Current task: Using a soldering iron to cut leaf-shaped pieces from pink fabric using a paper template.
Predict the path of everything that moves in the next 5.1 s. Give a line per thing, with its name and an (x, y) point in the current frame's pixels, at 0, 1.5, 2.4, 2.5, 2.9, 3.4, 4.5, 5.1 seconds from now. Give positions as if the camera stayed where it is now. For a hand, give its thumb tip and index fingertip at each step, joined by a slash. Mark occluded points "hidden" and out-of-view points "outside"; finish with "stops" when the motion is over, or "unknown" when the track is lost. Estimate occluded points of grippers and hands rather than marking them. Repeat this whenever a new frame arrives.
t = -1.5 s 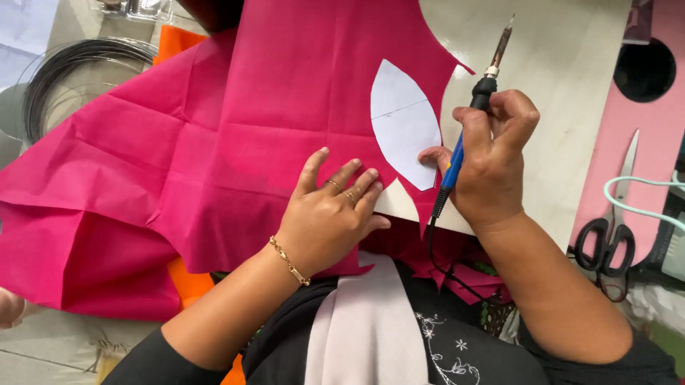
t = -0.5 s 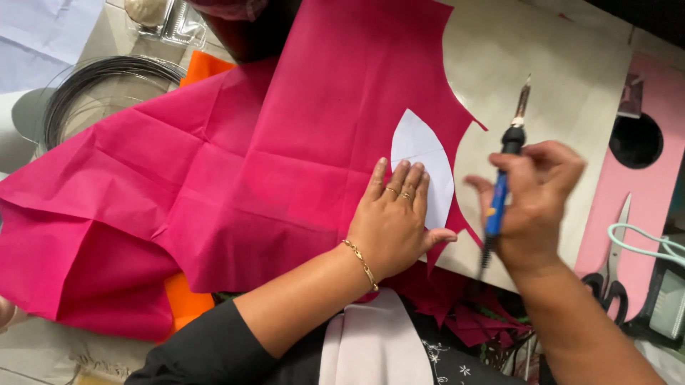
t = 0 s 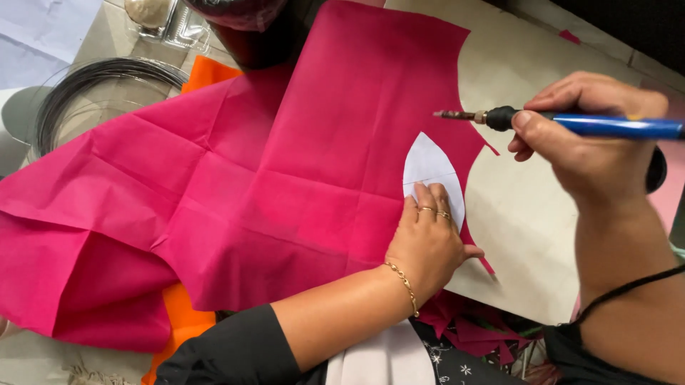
blue and black soldering iron: (557, 123) (478, 126) (483, 121) (484, 120) (485, 115) (487, 112) (494, 104) (498, 99)
left hand: (480, 250)/(441, 191) (494, 260)/(441, 191) (494, 253)/(434, 179) (494, 252)/(435, 178) (497, 248)/(439, 179) (499, 243)/(437, 177) (497, 237)/(434, 169) (498, 232)/(439, 166)
right hand: (511, 113)/(528, 116) (434, 146)/(446, 147) (436, 140)/(450, 138) (436, 138)/(451, 137) (440, 135)/(452, 132) (443, 130)/(453, 128) (452, 119)/(463, 118) (456, 114)/(466, 114)

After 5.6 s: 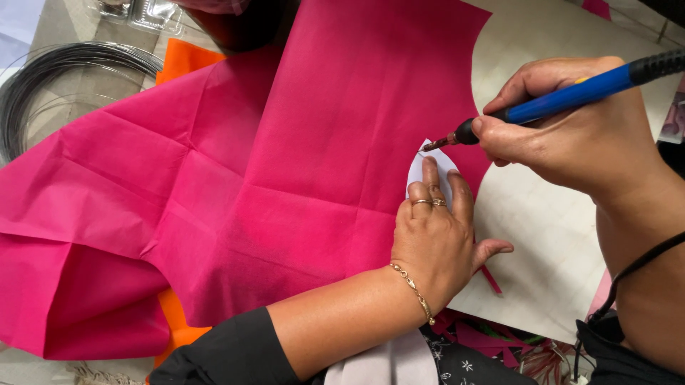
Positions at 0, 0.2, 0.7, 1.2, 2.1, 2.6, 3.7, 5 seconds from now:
blue and black soldering iron: (532, 109) (533, 108) (534, 105) (534, 100) (539, 91) (541, 87) (546, 89) (672, 233)
left hand: (512, 250)/(450, 173) (511, 248)/(450, 172) (502, 247)/(447, 167) (503, 249)/(446, 166) (500, 249)/(441, 162) (500, 248)/(441, 162) (500, 247)/(440, 162) (480, 236)/(456, 179)
right hand: (480, 126)/(492, 123) (479, 124)/(491, 121) (486, 122)/(493, 118) (486, 118)/(495, 117) (491, 111)/(500, 110) (497, 109)/(501, 105) (498, 106)/(503, 105) (661, 227)/(650, 215)

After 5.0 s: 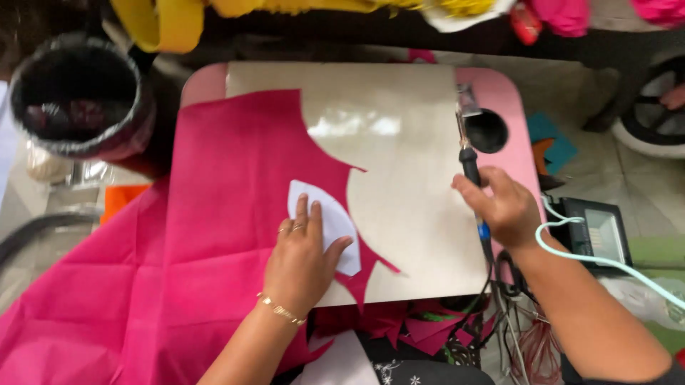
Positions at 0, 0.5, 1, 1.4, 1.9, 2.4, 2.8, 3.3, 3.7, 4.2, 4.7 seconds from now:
blue and black soldering iron: (474, 184) (493, 126) (482, 127) (480, 135) (480, 135) (480, 135) (480, 135) (480, 135) (480, 135) (480, 135) (487, 125)
white leaf-shaped paper template: (326, 225) (326, 225) (326, 225) (316, 213) (321, 218) (338, 233) (339, 237) (328, 240) (325, 241) (330, 241) (332, 241)
large pink fabric sheet: (187, 262) (187, 262) (187, 262) (187, 262) (187, 262) (173, 291) (176, 280) (175, 279) (180, 273) (189, 265) (188, 253)
left hand: (350, 238)/(314, 204) (313, 244)/(294, 217) (288, 233)/(267, 201) (286, 238)/(275, 205) (278, 241)/(272, 209) (318, 255)/(306, 220) (322, 254)/(308, 219) (316, 254)/(301, 215) (310, 263)/(300, 219) (333, 254)/(324, 211) (338, 255)/(329, 211)
right hand: (467, 183)/(457, 178) (505, 125)/(487, 125) (503, 151)/(487, 127) (319, 269)/(306, 238) (330, 277)/(319, 248) (341, 182)/(355, 161) (317, 180)/(331, 179) (344, 239)/(346, 219) (358, 285)/(363, 252) (369, 269)/(364, 255) (489, 155)/(487, 147)

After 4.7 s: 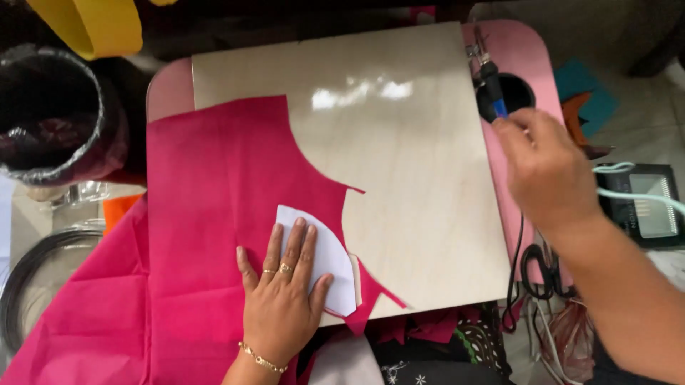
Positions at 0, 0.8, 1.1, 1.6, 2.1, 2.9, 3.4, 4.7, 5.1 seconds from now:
blue and black soldering iron: (496, 96) (522, 113) (504, 188) (386, 231) (369, 221) (362, 218) (361, 218) (376, 230) (381, 235)
left hand: (329, 276)/(312, 228) (323, 270)/(302, 229) (324, 258)/(291, 217) (321, 257)/(287, 216) (323, 259)/(284, 214) (321, 258)/(285, 214) (321, 252)/(284, 212) (326, 248)/(293, 215) (326, 248)/(296, 215)
right hand: (499, 137)/(496, 127) (510, 135)/(514, 131) (481, 178)/(508, 197) (357, 238)/(364, 224) (342, 225)/(347, 212) (333, 219)/(337, 211) (334, 223)/(337, 211) (354, 232)/(355, 221) (362, 237)/(363, 226)

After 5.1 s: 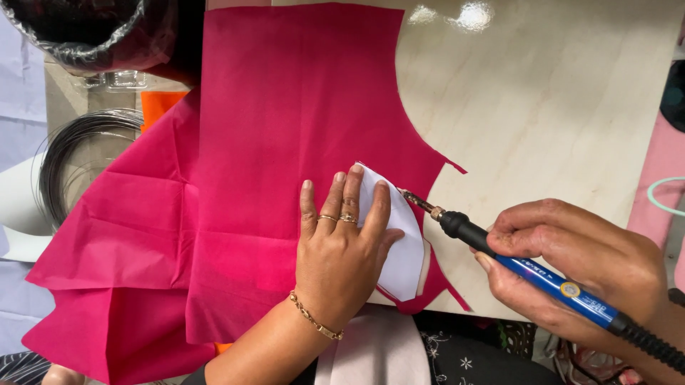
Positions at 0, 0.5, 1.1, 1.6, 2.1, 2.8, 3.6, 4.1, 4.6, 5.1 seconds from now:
blue and black soldering iron: (510, 260) (511, 272) (509, 280) (510, 289) (513, 300) (518, 319) (518, 342) (531, 367) (482, 164) (473, 131)
left hand: (403, 229)/(381, 187) (402, 229)/(380, 189) (402, 231)/(388, 188) (401, 229)/(394, 190) (400, 229)/(395, 189) (399, 230)/(395, 190) (400, 231)/(394, 192) (399, 231)/(394, 192) (401, 231)/(381, 193) (401, 229)/(381, 194)
right hand: (486, 260)/(496, 249) (492, 270)/(499, 262) (490, 279)/(499, 270) (490, 282)/(503, 280) (494, 294)/(506, 291) (503, 307)/(507, 307) (494, 328)/(510, 330) (508, 361)/(526, 357) (412, 188)/(464, 153) (408, 156)/(458, 120)

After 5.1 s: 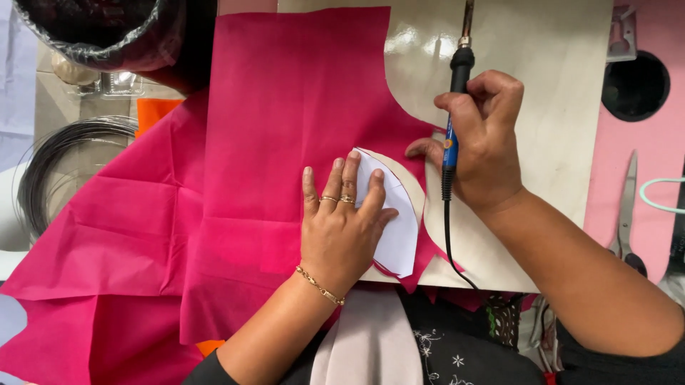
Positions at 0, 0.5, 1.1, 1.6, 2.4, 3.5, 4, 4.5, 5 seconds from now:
blue and black soldering iron: (455, 112) (539, 120) (631, 82) (624, 87) stops
white leaf-shaped paper template: (390, 214) (390, 214) (390, 214) (390, 214) (365, 202) (382, 221) hidden hidden hidden
leaf-shaped pink fabric piece: hidden hidden hidden hidden hidden hidden (491, 383) (451, 366) (441, 340)
left hand: (395, 209)/(377, 174) (391, 210)/(377, 176) (380, 216)/(378, 181) (334, 205)/(324, 157) (334, 209)/(338, 169) (325, 206)/(325, 163) (328, 210)/(326, 163) outside/(430, 352) (433, 331)/(419, 327)
right hand: (400, 138)/(442, 104) (516, 126)/(521, 120) (643, 89)/(616, 77) (480, 224)/(485, 201) (342, 281)/(354, 236) (375, 246)/(366, 199) outside (488, 384)/outside (475, 357)/(499, 309)

